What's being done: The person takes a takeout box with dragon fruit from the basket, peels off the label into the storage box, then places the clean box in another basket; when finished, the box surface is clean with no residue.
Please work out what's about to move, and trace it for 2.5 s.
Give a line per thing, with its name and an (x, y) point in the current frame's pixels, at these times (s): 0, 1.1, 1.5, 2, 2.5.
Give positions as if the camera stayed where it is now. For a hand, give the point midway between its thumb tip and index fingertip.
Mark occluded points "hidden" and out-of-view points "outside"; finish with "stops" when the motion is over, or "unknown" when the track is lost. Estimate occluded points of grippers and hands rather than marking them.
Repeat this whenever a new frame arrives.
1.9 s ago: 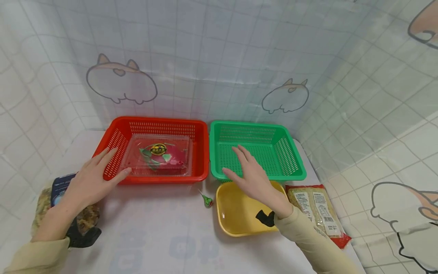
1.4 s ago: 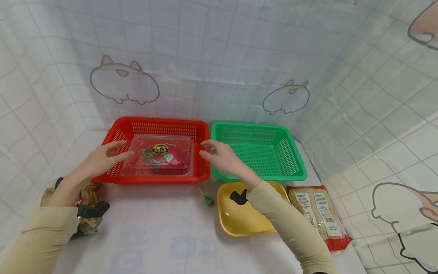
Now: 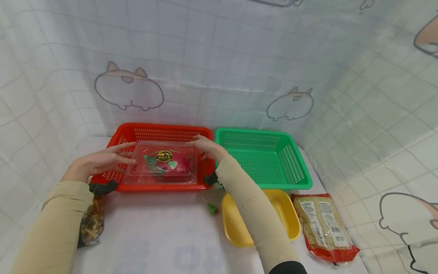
left hand: (128, 152) (127, 152) (124, 149) (122, 147) (121, 144)
right hand: (182, 140) (181, 151) (180, 148) (180, 146) (180, 144)

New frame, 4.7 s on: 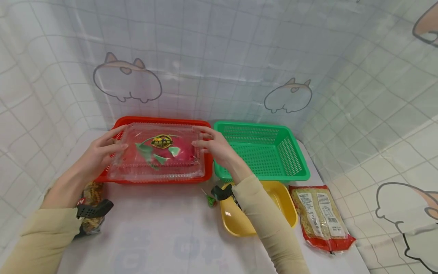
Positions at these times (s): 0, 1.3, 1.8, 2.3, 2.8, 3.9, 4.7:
clear plastic box with dragon fruit: (158, 151) (156, 177) (153, 192) (155, 211) (159, 220) stops
round black and gold label sticker: (162, 142) (159, 166) (158, 181) (158, 201) (162, 212) stops
left hand: (118, 133) (110, 160) (105, 174) (106, 194) (117, 202) (120, 203) (121, 203)
right hand: (185, 133) (186, 158) (186, 173) (186, 190) (186, 201) (183, 203) (158, 213)

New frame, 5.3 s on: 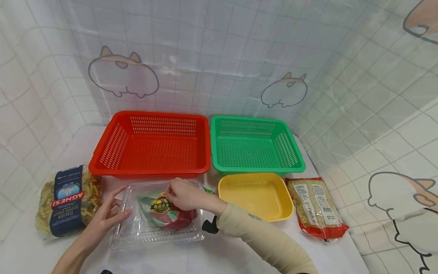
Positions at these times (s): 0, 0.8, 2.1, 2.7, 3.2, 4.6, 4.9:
round black and gold label sticker: (161, 205) (161, 205) (162, 204) (164, 202) (191, 199) (239, 202) (239, 201)
right hand: (160, 199) (159, 199) (162, 199) (166, 198) (191, 193) (237, 196) (238, 197)

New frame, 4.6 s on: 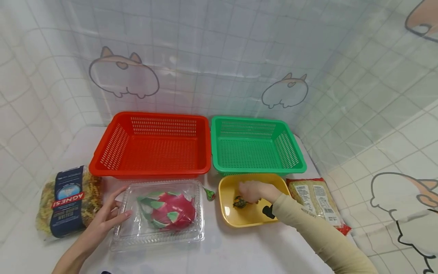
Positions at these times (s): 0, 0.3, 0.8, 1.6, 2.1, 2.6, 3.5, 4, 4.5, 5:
right hand: (237, 197) (239, 198) (236, 199) (246, 202) (238, 193) (228, 190) (187, 193) (188, 193) (189, 192) (199, 187)

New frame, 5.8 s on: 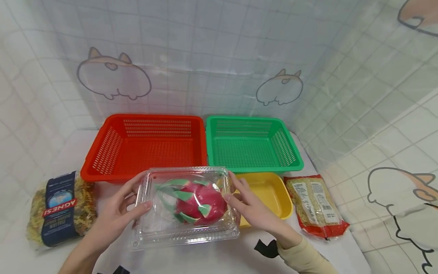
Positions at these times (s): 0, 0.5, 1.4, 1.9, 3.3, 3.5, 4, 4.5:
clear plastic box with dragon fruit: (186, 205) (203, 199) (223, 183) (232, 173) (246, 143) (247, 144) (247, 146) (248, 148)
left hand: (140, 187) (160, 182) (184, 167) (193, 156) (213, 127) (215, 127) (216, 130) (220, 134)
right hand: (220, 184) (235, 181) (253, 170) (260, 163) (269, 133) (268, 133) (268, 135) (267, 139)

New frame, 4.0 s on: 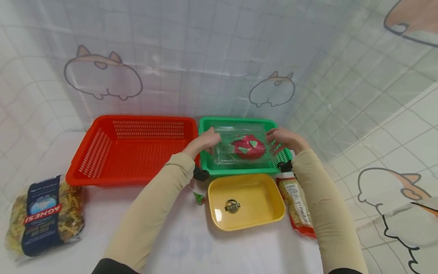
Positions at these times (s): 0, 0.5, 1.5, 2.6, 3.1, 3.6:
left hand: (210, 131) (213, 136) (215, 140) (215, 138) stops

